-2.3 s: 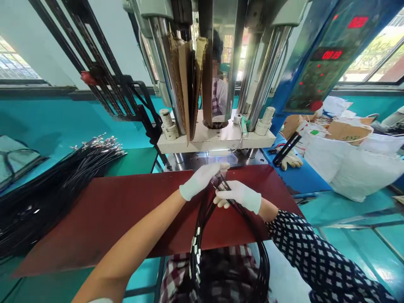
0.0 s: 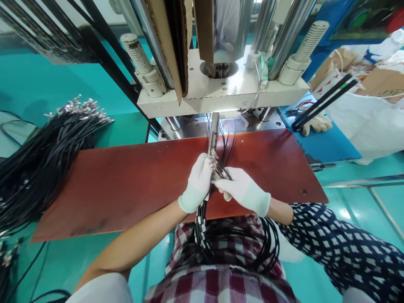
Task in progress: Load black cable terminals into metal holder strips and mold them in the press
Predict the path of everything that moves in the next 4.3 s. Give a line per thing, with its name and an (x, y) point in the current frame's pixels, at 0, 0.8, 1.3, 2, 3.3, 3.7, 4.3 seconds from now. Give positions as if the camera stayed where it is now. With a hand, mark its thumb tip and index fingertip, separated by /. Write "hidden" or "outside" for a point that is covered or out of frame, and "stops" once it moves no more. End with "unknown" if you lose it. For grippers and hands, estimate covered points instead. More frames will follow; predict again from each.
bundle of black cables with metal terminals: (268, 229) (266, 234) (261, 217) (263, 221) (258, 217) (258, 218) (261, 223)
right hand: (216, 183)/(221, 185) (214, 187)/(218, 187) (219, 179)/(227, 184) (211, 175)/(222, 176) (218, 172)/(222, 180) (214, 170)/(221, 172) (214, 175)/(217, 177)

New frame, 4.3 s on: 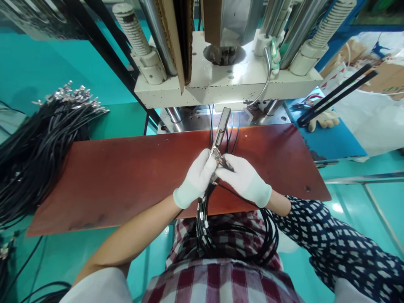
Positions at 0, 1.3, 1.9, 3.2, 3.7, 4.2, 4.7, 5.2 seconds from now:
bundle of black cables with metal terminals: (266, 221) (268, 213) (268, 216) (266, 211) (267, 208) (269, 210) (269, 209) (268, 205)
long metal holder strip: (215, 150) (215, 150) (218, 147) (219, 150) (218, 153) (221, 156) stops
left hand: (218, 155)/(216, 164) (213, 149)/(225, 148) (216, 154)/(224, 146) (217, 156)/(225, 146) (216, 156)/(229, 152) (218, 159)/(229, 158) (222, 164)/(228, 151) (220, 159)/(231, 155)
right hand: (218, 170)/(221, 173) (221, 159)/(225, 166) (228, 156)/(224, 160) (232, 149)/(232, 157) (230, 151)/(240, 163) (233, 154)/(241, 167) (233, 156)/(240, 168) (251, 147)/(245, 151)

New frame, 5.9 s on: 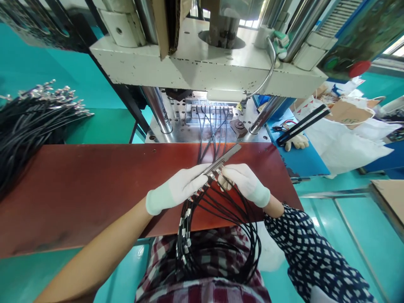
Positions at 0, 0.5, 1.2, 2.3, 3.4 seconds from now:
left hand: (208, 179)/(217, 166) (210, 180)/(218, 167) (206, 177)/(217, 167) (208, 179)/(217, 166) (210, 182)/(218, 175)
right hand: (223, 169)/(224, 187) (225, 168)/(223, 180) (259, 171)/(257, 170) (228, 166)/(229, 170) (232, 171)/(232, 175)

